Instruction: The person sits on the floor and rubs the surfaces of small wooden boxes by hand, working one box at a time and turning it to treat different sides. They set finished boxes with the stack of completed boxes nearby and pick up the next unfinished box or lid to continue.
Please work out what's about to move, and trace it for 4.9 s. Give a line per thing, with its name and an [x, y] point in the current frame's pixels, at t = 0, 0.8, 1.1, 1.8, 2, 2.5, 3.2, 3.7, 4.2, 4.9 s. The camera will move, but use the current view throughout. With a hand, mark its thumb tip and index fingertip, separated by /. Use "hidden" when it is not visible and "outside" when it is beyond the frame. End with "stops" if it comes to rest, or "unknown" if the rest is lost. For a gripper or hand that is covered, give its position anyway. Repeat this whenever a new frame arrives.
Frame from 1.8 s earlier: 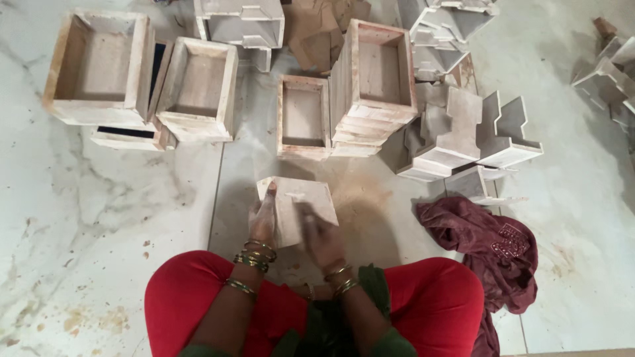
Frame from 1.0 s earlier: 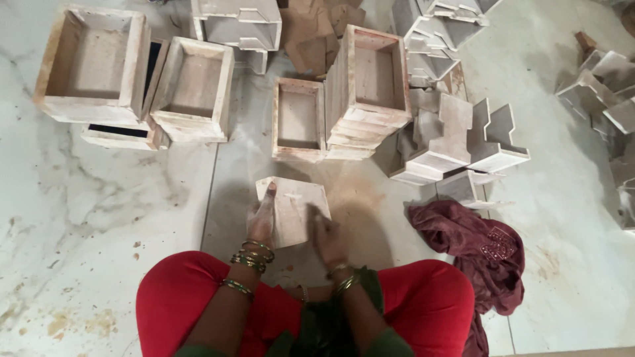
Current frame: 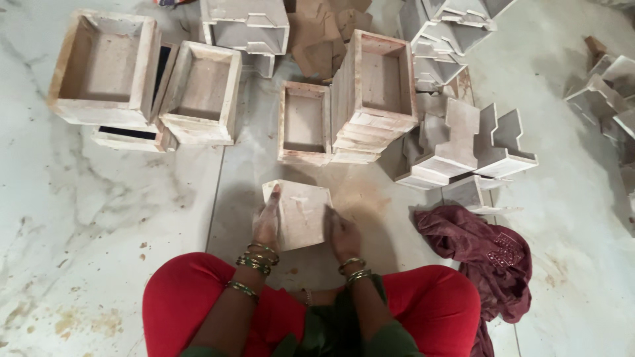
dark sandpaper piece: [328, 221] [281, 221] [327, 217] [287, 221] [327, 221] [324, 222] [323, 216] [327, 216] [329, 216] [297, 214]
right hand: [332, 211]/[332, 208] [293, 223]/[291, 210] [331, 209]/[331, 213] [298, 225]/[296, 210] [330, 212]/[330, 211] [326, 216]/[325, 213] [328, 208]/[327, 200] [331, 206]/[331, 201] [332, 203]/[331, 203] [305, 214]/[302, 205]

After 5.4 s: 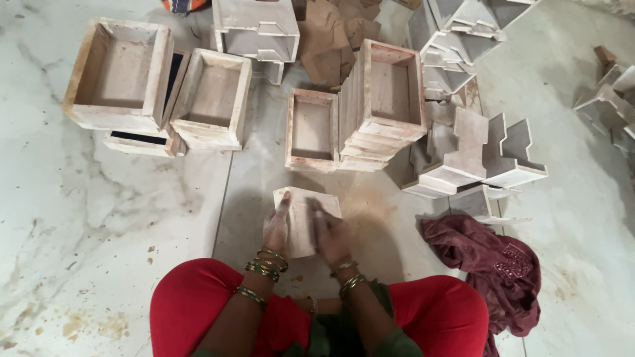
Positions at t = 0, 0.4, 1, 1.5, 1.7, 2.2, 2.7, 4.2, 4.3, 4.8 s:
dark sandpaper piece: [314, 218] [334, 219] [332, 219] [339, 219] [304, 215] [327, 216] [339, 219] [324, 215] [327, 215] [316, 212]
right hand: [317, 213]/[313, 203] [336, 208]/[336, 203] [336, 208]/[336, 202] [341, 203]/[341, 204] [310, 215]/[305, 204] [330, 208]/[330, 202] [342, 208]/[343, 205] [323, 205]/[327, 196] [327, 207]/[332, 200] [316, 210]/[319, 197]

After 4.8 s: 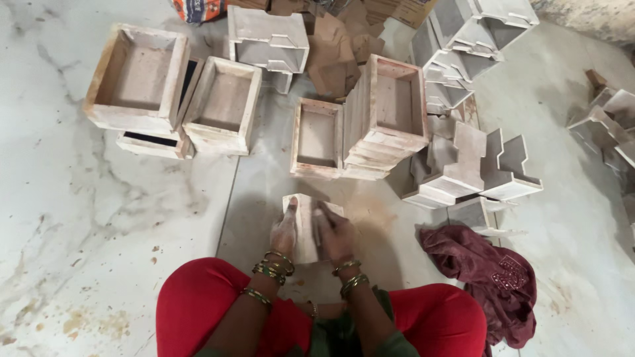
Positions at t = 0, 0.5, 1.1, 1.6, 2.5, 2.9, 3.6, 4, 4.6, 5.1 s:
dark sandpaper piece: [316, 219] [303, 220] [303, 216] [312, 214] [308, 214] [325, 216] [314, 225] [319, 221] [338, 224] [330, 224]
left hand: [293, 195]/[302, 209] [291, 200]/[302, 212] [292, 198]/[303, 212] [292, 199]/[303, 210] [291, 200]/[302, 209] [291, 199]/[296, 211] [287, 202]/[295, 213] [286, 203]/[298, 215] [286, 201]/[289, 213] [287, 200]/[295, 211]
right hand: [317, 217]/[320, 205] [310, 217]/[311, 203] [309, 215]/[312, 200] [310, 211]/[311, 199] [310, 209]/[313, 197] [322, 208]/[327, 199] [319, 222]/[322, 210] [323, 216]/[326, 205] [337, 217]/[342, 212] [330, 217]/[334, 209]

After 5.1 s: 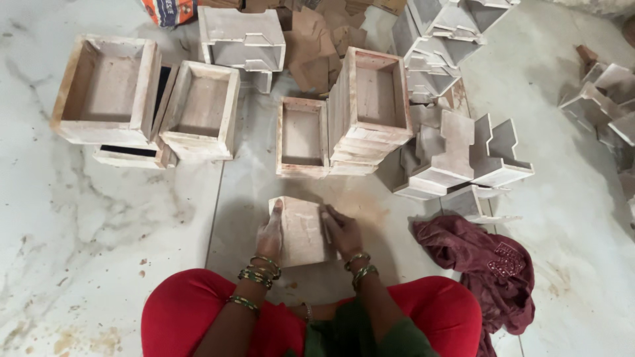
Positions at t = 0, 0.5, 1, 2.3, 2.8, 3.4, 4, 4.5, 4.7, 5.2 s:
dark sandpaper piece: [324, 221] [325, 224] [332, 221] [340, 223] [338, 222] [335, 224] [339, 224] [333, 229] [333, 227] [325, 229]
right hand: [324, 215]/[328, 206] [324, 218]/[327, 206] [329, 213]/[334, 205] [338, 210]/[342, 205] [335, 207]/[339, 202] [333, 214]/[337, 206] [333, 220]/[338, 208] [331, 226]/[332, 211] [330, 226]/[332, 212] [324, 227]/[326, 209]

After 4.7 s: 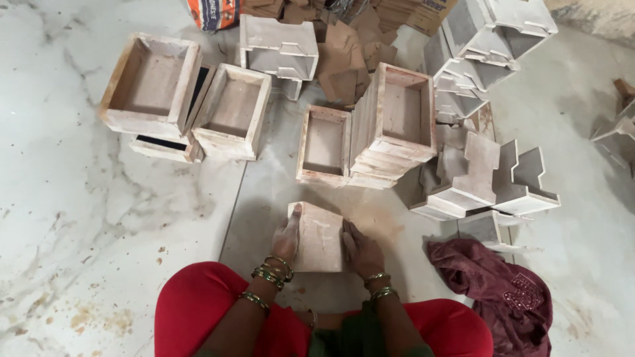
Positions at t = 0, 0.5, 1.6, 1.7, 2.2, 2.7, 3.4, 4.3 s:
dark sandpaper piece: [345, 238] [337, 239] [333, 239] [343, 235] [333, 237] [333, 244] [342, 243] [348, 234]

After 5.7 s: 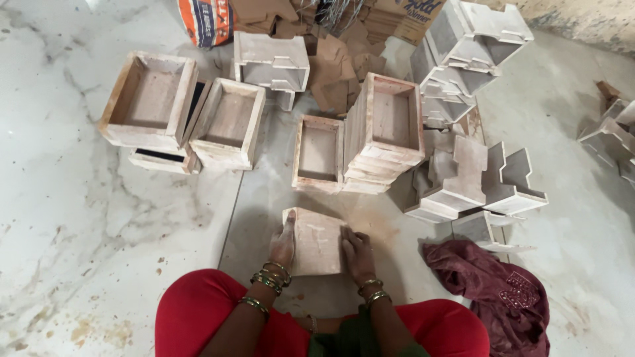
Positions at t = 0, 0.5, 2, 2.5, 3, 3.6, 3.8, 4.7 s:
small pale wooden box: [316, 241] [314, 241] [315, 239] [310, 235] [310, 235] [313, 234] [310, 236] [306, 233]
dark sandpaper piece: [346, 244] [345, 244] [335, 254] [341, 247] [340, 249] [331, 254] [337, 254] [338, 249]
left hand: [292, 209]/[300, 223] [291, 208]/[295, 218] [292, 208]/[300, 221] [282, 204]/[286, 209] [283, 203]/[290, 214] [284, 203]/[294, 213] [282, 204]/[290, 213] [275, 204]/[285, 217]
right hand: [340, 240]/[342, 225] [340, 240]/[343, 224] [332, 257]/[334, 240] [336, 247]/[337, 230] [336, 251]/[339, 232] [329, 262]/[332, 244] [332, 261]/[336, 243] [331, 263]/[337, 235]

